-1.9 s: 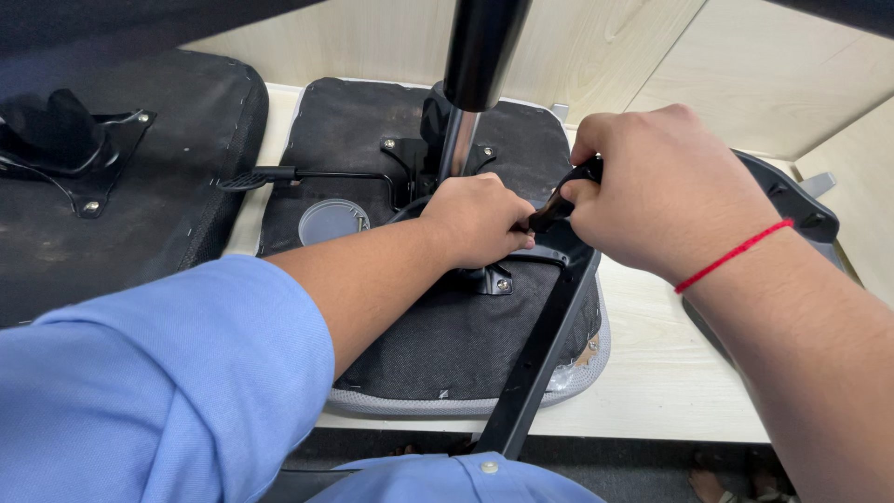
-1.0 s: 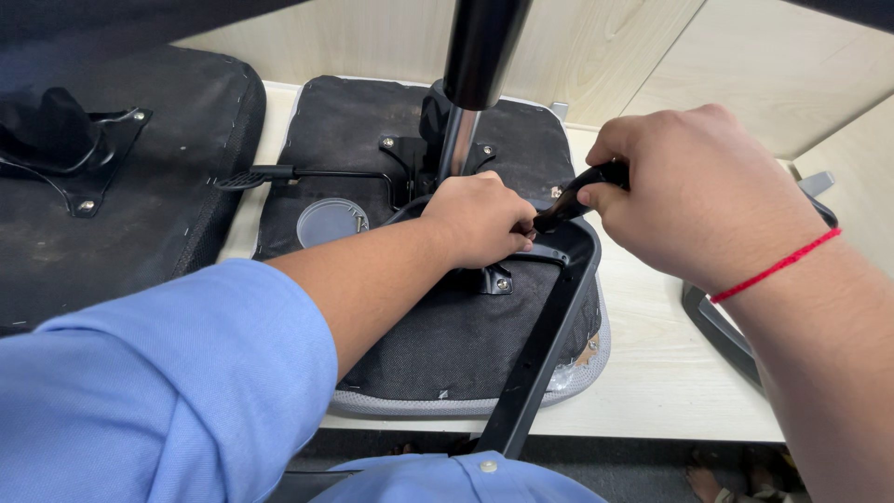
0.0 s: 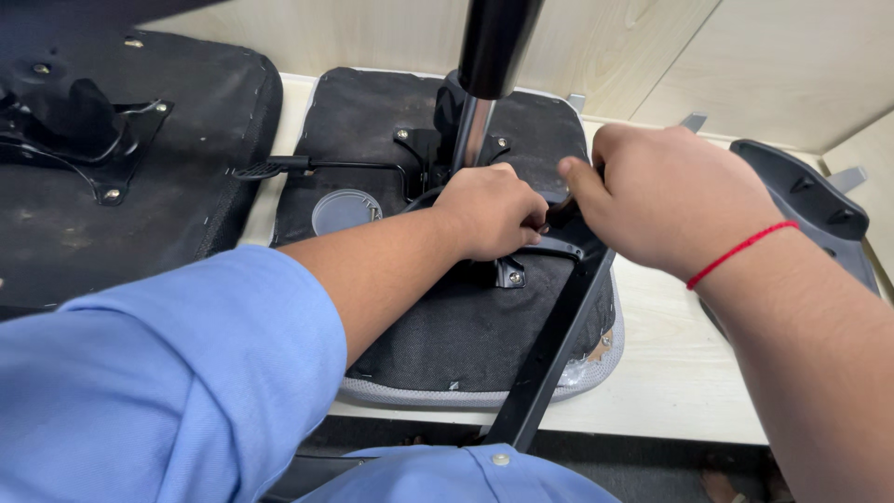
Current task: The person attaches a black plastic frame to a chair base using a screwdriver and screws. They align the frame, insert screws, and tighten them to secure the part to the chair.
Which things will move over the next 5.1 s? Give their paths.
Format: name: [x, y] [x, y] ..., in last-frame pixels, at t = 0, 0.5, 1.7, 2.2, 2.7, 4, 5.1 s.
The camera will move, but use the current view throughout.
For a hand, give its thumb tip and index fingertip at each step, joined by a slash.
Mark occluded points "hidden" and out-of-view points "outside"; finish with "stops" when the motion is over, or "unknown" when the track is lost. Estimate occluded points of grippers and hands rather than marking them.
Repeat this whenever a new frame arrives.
black-handled screwdriver: [566, 210] [588, 253] [553, 304] [572, 246] [573, 257] [576, 234] [633, 230]
black plastic frame with holes: [573, 254] [464, 241] stops
small metal screw: hidden hidden hidden [453, 198] [454, 218] [449, 217] [514, 202]
left hand: [533, 243]/[530, 232] [382, 182]/[385, 176] [364, 196]/[356, 198] [454, 208]/[447, 212] [453, 216]/[446, 218] [447, 210]/[451, 204] [510, 185]/[518, 179]
right hand: [576, 165]/[616, 195] [639, 250]/[651, 251] [628, 306]/[609, 314] [662, 258]/[637, 264] [653, 267]/[632, 270] [648, 275]/[648, 258] [717, 239]/[707, 224]

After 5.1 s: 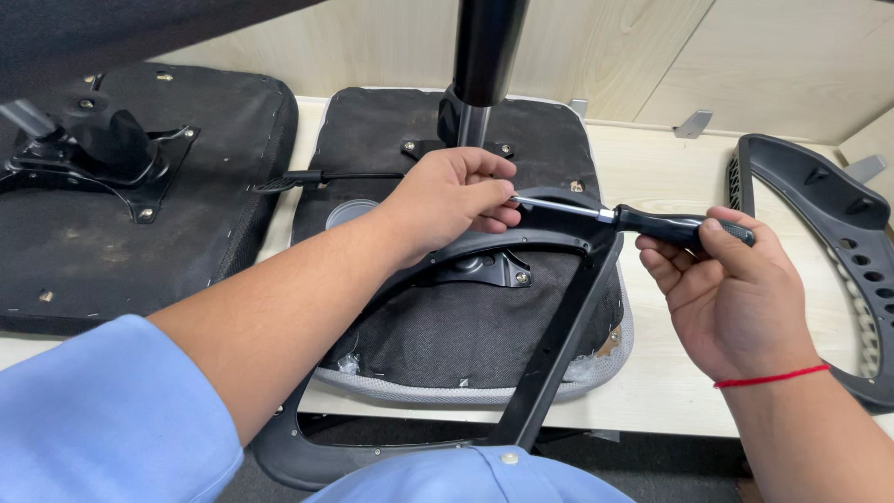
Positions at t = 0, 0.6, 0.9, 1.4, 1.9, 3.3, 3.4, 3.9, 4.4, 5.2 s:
black-handled screwdriver: [629, 218] [722, 231] [693, 233] [685, 231] [681, 230] [647, 205] [648, 203] [656, 209] [642, 201] [636, 208]
black plastic frame with holes: [475, 239] [470, 236] [489, 232] [489, 231] [489, 232] [464, 236] [461, 239] [465, 236] [452, 227] [495, 232]
small metal screw: [511, 198] [605, 222] [593, 242] [586, 241] [583, 243] [578, 242] [577, 242] [583, 242] hidden hidden
left hand: [506, 182]/[514, 176] [421, 269]/[439, 209] [476, 259]/[504, 222] [503, 240]/[524, 225] [495, 248]/[523, 228] [544, 297]/[574, 258] [551, 300]/[569, 256] [551, 303]/[565, 258] [532, 252]/[564, 231] [491, 255]/[542, 185]
right hand: [710, 220]/[701, 207] [812, 238]/[846, 212] [756, 225]/[798, 204] [741, 221]/[782, 204] [737, 220]/[776, 204] [678, 191]/[705, 148] [696, 179]/[699, 142] [694, 182]/[681, 154] [679, 172]/[668, 157] [667, 184]/[658, 167]

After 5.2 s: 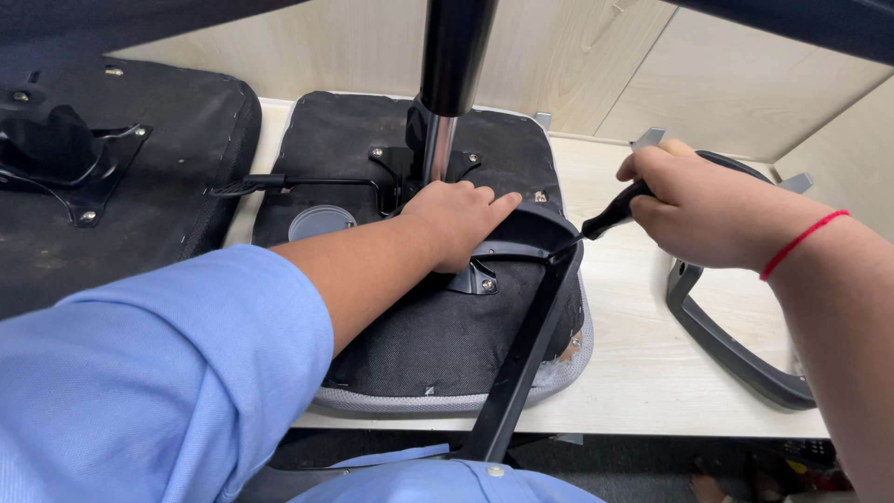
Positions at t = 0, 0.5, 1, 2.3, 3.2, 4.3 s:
black plastic frame with holes: [468, 240] [432, 242] [440, 242] [440, 239] [437, 239] [432, 237]
left hand: [464, 262]/[515, 194] [515, 272]/[534, 227] [508, 236]/[530, 253] [494, 227]/[539, 251] [493, 220]/[501, 245] [495, 225]/[540, 246]
right hand: [634, 197]/[626, 180] [650, 201]/[655, 211] [652, 206]/[647, 190] [617, 193]/[638, 191] [645, 207]/[649, 187] [637, 202]/[642, 193]

